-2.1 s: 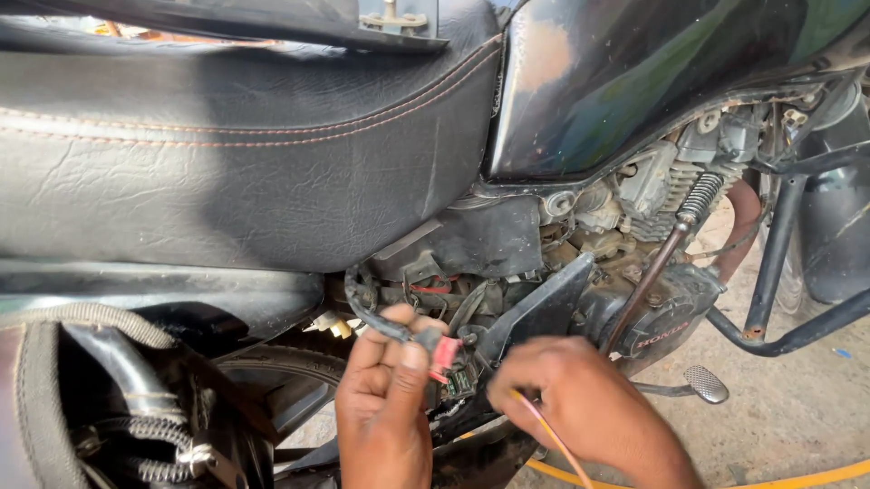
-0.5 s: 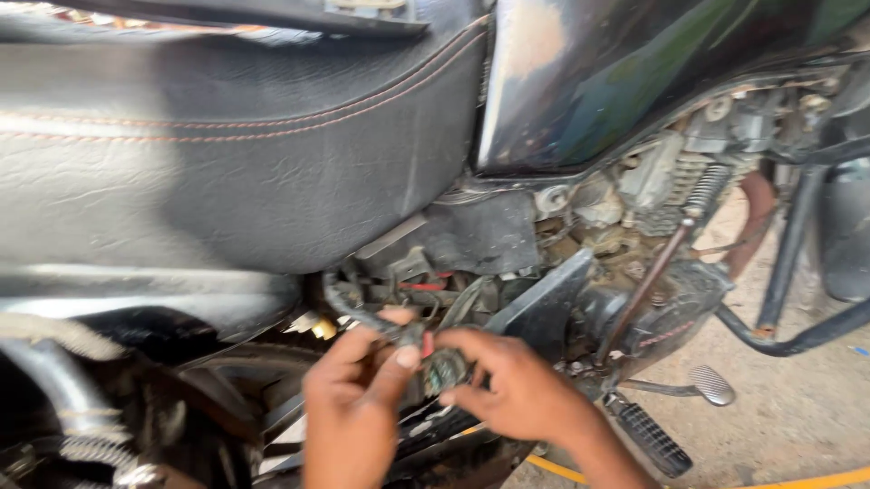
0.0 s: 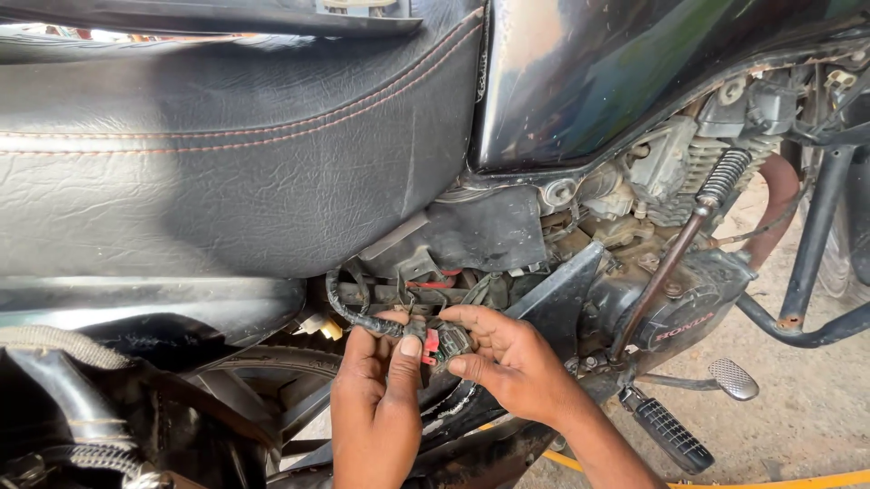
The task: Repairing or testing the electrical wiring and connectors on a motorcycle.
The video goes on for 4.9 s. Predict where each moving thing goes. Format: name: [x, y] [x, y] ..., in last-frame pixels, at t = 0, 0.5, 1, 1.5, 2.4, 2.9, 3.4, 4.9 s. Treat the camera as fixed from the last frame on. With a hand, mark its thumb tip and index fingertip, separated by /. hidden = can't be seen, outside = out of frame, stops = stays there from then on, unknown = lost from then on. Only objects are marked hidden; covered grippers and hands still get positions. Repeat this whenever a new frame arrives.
red connector on black wiring harness: [427, 342] [404, 344] [418, 343] [422, 341] [433, 333] [420, 333] [422, 340] [457, 351]
grey starter relay with rubber holder: [451, 344] [440, 341] [446, 341] [449, 339] [454, 342] [448, 342] [421, 354] [453, 366]
left hand: [414, 339]/[416, 322] [391, 339]/[392, 335] [399, 342]/[403, 334] [411, 345]/[409, 325] [430, 345]/[416, 318] [433, 344]/[419, 321] [392, 331]/[409, 315] [443, 346]/[444, 333]
right hand: [452, 364]/[442, 316] [450, 358]/[438, 312] [453, 350]/[438, 320] [446, 355]/[437, 316] [451, 373]/[447, 305] [449, 368]/[441, 307] [445, 340]/[432, 303] [463, 325]/[447, 331]

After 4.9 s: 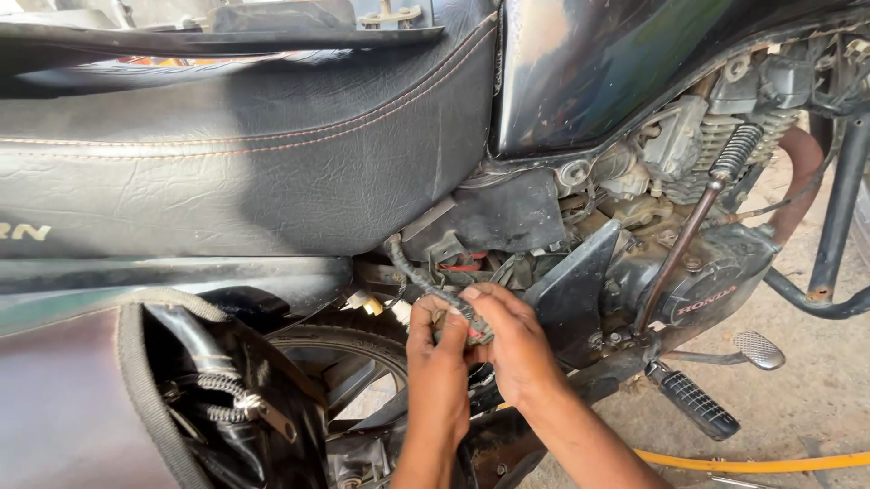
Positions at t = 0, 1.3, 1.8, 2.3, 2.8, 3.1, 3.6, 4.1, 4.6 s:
red connector on black wiring harness: [469, 318] [465, 309] [459, 311] [454, 323] [453, 323] [455, 315] [465, 309] [461, 300] [455, 295]
grey starter relay with rubber holder: [465, 330] [471, 319] [468, 316] [465, 325] [463, 326] [458, 322] [451, 323] [450, 312] [452, 306]
left hand: [457, 313]/[458, 303] [468, 335]/[454, 317] [463, 345]/[442, 303] [467, 341]/[447, 310] [466, 342]/[451, 313] [454, 342]/[443, 310] [433, 333]/[433, 313] [425, 341]/[421, 303] [436, 330]/[431, 304]
right hand: [474, 295]/[461, 301] [492, 297]/[453, 290] [489, 336]/[454, 281] [479, 346]/[452, 289] [474, 358]/[447, 294] [475, 340]/[452, 288] [474, 336]/[457, 293] [465, 321]/[451, 283] [462, 319]/[452, 277]

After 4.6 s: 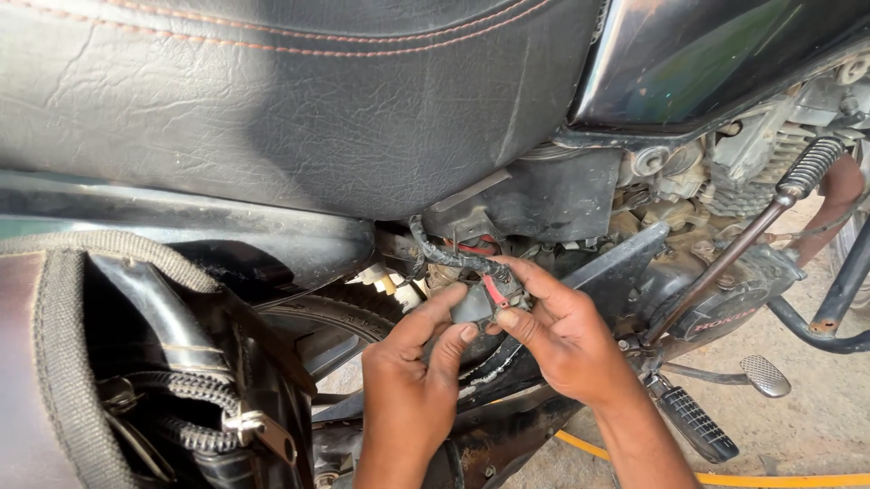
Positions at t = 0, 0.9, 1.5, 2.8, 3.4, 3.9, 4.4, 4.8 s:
red connector on black wiring harness: [493, 285] [505, 282] [479, 280] [476, 235] [473, 240] [467, 257] [456, 239] [466, 240]
grey starter relay with rubber holder: [488, 299] [501, 295] [477, 293] [479, 255] [480, 262] [473, 274] [465, 262] [472, 261]
left hand: [468, 327]/[463, 293] [475, 336]/[477, 309] [445, 309]/[435, 289] [452, 284]/[435, 255] [453, 277]/[435, 244] [448, 292]/[424, 253] [441, 281]/[415, 246] [442, 280]/[407, 242]
right hand: [500, 316]/[487, 262] [491, 316]/[485, 253] [485, 324]/[482, 260] [487, 277]/[507, 228] [475, 287]/[492, 232] [475, 299]/[496, 223] [547, 270]/[539, 240] [497, 285]/[503, 272]

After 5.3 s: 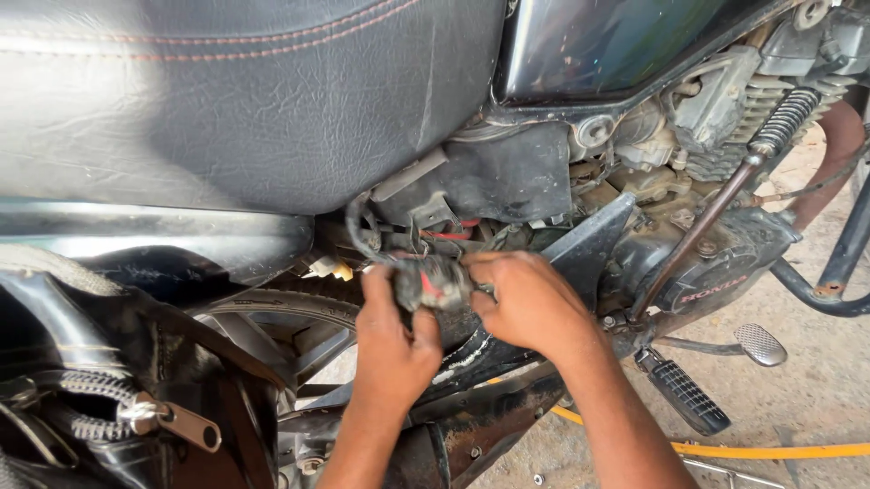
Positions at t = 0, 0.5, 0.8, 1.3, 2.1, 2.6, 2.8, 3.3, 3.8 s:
red connector on black wiring harness: [428, 281] [399, 276] [421, 264] [435, 225] [431, 237] [447, 235] [448, 233] [415, 217] [409, 231]
grey starter relay with rubber holder: [435, 287] [421, 280] [436, 272] [441, 245] [435, 253] [445, 255] [445, 250] [413, 240] [408, 253]
left hand: [412, 292]/[397, 261] [398, 281]/[388, 246] [401, 264]/[400, 232] [407, 272]/[390, 231] [410, 282]/[411, 271] [409, 319]/[416, 268] [396, 315]/[408, 273] [392, 306]/[404, 283] [403, 290]/[374, 256]
right hand: [471, 293]/[465, 272] [481, 259]/[480, 250] [471, 277]/[468, 247] [464, 260]/[481, 216] [466, 249]/[474, 211] [458, 273]/[453, 215] [441, 266]/[447, 211] [420, 242]/[430, 205] [417, 259]/[423, 216]

